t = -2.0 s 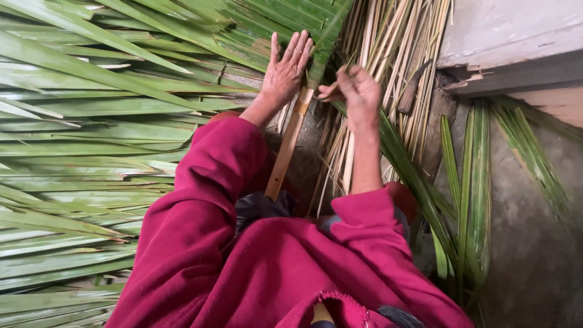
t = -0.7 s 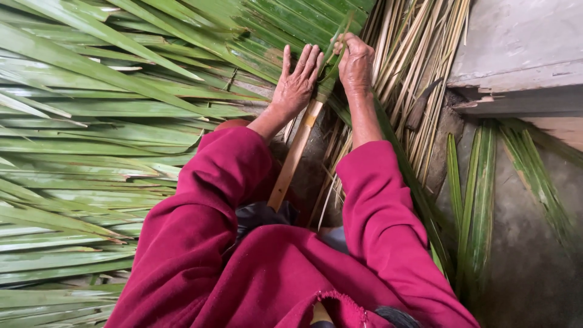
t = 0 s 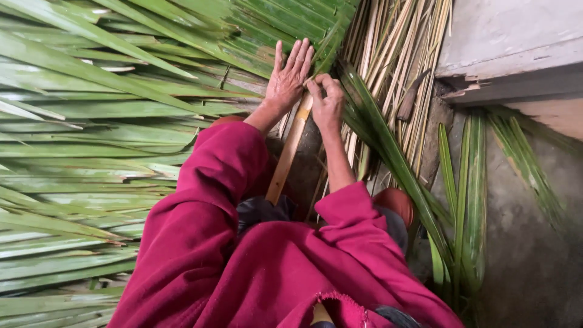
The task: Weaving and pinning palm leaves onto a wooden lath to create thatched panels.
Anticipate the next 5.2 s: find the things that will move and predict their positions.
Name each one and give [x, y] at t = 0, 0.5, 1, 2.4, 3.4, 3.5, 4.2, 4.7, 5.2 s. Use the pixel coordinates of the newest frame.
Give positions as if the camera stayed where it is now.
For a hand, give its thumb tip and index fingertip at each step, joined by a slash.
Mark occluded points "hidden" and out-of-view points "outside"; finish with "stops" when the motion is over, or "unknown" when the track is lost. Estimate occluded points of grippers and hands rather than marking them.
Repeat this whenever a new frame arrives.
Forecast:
thin green stitching strip: [332, 44] [331, 47] [334, 44] [355, 54] [340, 68] [341, 70] [350, 66] [325, 56] [337, 74]
left hand: [308, 75]/[311, 46] [307, 76]/[311, 47] [313, 79]/[313, 49] [316, 83]/[314, 48] [314, 78]/[314, 45] [310, 78]/[314, 46] [322, 85]/[314, 46] [304, 79]/[314, 48] [312, 79]/[314, 49]
right hand: [309, 84]/[312, 83] [308, 82]/[312, 84] [308, 82]/[306, 88] [328, 78]/[319, 86] [315, 81]/[312, 83] [314, 84]/[311, 88] [324, 81]/[315, 93] [300, 94]/[304, 80] [316, 83]/[316, 89]

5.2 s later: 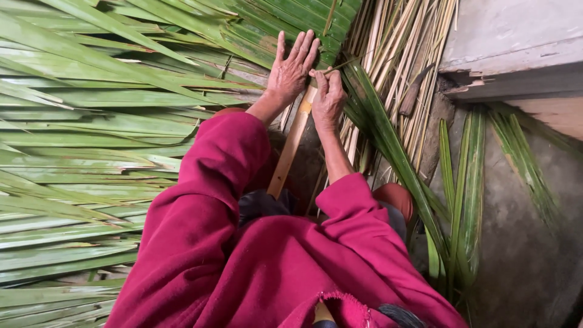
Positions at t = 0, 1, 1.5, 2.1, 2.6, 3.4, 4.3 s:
thin green stitching strip: [341, 66] [345, 65] [341, 70] [320, 30] stops
pair of brown-patched green palm leaves: [388, 138] [388, 138] [388, 138] [388, 138] [389, 123] hidden [384, 139]
left hand: [314, 70]/[317, 38] [308, 64]/[316, 36] [304, 63]/[315, 37] [294, 83]/[286, 78] [314, 76]/[305, 83] [362, 56]/[365, 65] [359, 81]/[360, 87]
right hand: [319, 74]/[319, 80] [304, 94]/[304, 93] [300, 99]/[302, 100] [364, 114]/[385, 94] [364, 119]/[381, 105] [368, 106]/[398, 82] [390, 97]/[388, 81]

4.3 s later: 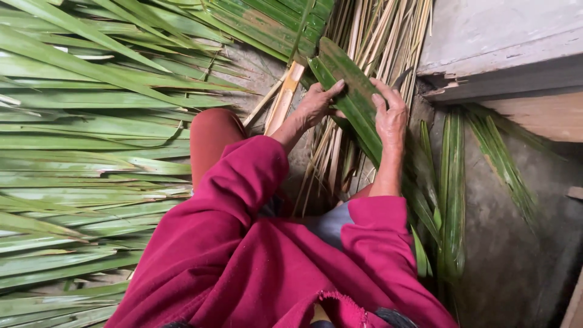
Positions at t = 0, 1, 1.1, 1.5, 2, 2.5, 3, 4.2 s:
pair of brown-patched green palm leaves: [369, 118] [314, 86] [306, 84] [290, 79] [277, 79] [281, 78] [284, 77] [295, 84]
left hand: [345, 82]/[346, 87] [244, 54]/[249, 62] [238, 49]/[238, 59] [230, 43]/[225, 54] [230, 43]/[227, 52] [230, 39]/[228, 49] [230, 41]/[231, 49] [283, 68]/[282, 85]
right hand: [375, 97]/[373, 82] [327, 84]/[330, 74] [319, 83]/[327, 76] [306, 81]/[324, 88] [299, 77]/[315, 93] [289, 68]/[309, 87] [290, 64]/[311, 80] [296, 69]/[314, 87]

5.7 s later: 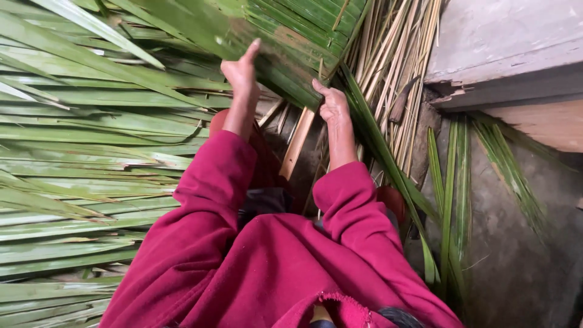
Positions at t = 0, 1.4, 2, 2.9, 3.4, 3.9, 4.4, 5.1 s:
palm thatch panel on a wooden lath: [310, 23] [310, 23] [310, 23] [316, 19] [318, 13] stops
thin green stitching strip: [351, 41] [351, 41] [351, 41] [358, 37] [421, 68] [396, 120] [380, 120] [356, 122]
pair of brown-patched green palm leaves: [278, 71] [275, 70] [281, 63] [266, 59] [268, 56] [266, 50] stops
left hand: [257, 43]/[245, 50] [242, 47]/[250, 62] [252, 29]/[256, 47] [304, 68]/[304, 75] [308, 64]/[307, 71] stops
right hand: [317, 83]/[315, 85] [328, 76]/[326, 76] [328, 68]/[325, 68] [343, 24]/[349, 13] [364, 9]/[361, 5] [338, 52]/[338, 51] [334, 55]/[335, 53] [330, 58]/[328, 57]

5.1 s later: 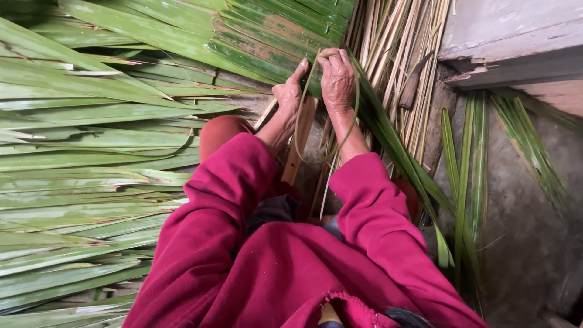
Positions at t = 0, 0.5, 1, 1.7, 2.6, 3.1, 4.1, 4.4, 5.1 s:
palm thatch panel on a wooden lath: [295, 26] [295, 23] [302, 18] [304, 15] [299, 20] [295, 24] [290, 27] stops
thin green stitching strip: [351, 128] [366, 116] [380, 65] [359, 24] [367, 41] [364, 51] [336, 88] [336, 87] [334, 79]
pair of brown-patched green palm leaves: [258, 56] [258, 54] [265, 55] [266, 51] [262, 55] [258, 58] [252, 59] [249, 57] [245, 60]
left hand: [304, 65]/[304, 75] [304, 62]/[304, 70] [317, 54]/[299, 73] [315, 54]/[314, 60] [310, 58]/[308, 66] [305, 59]/[293, 74] [294, 67]/[282, 79] [288, 80]/[284, 88] [287, 89]/[299, 54]
right hand: [322, 60]/[319, 59] [324, 57]/[324, 57] [327, 76]/[329, 61] [344, 86]/[346, 81] [321, 71]/[326, 64] [320, 73]/[325, 63] [304, 78]/[308, 76] [304, 75]/[308, 72] [301, 78]/[302, 76]

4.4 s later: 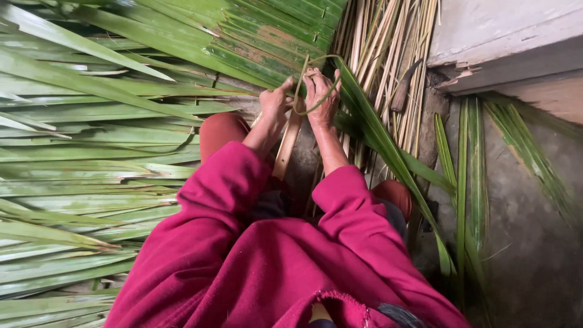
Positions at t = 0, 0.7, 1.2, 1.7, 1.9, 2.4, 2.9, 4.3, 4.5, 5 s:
thin green stitching strip: [333, 89] [333, 81] [335, 49] [319, 44] [311, 52] [323, 71] [319, 51] stops
left hand: [289, 82]/[285, 91] [287, 92]/[298, 58] [290, 86]/[297, 58] [287, 87]/[297, 58] [288, 84]/[297, 59] [288, 90]/[299, 60] [295, 87]/[302, 59] stops
right hand: [303, 77]/[307, 75] [300, 81]/[301, 79] [304, 90]/[298, 83] [298, 99]/[295, 99] [287, 125]/[283, 126] [346, 53]/[344, 43] [332, 32]/[324, 27] [305, 82]/[308, 84] [305, 91]/[310, 93] [302, 91]/[308, 94]

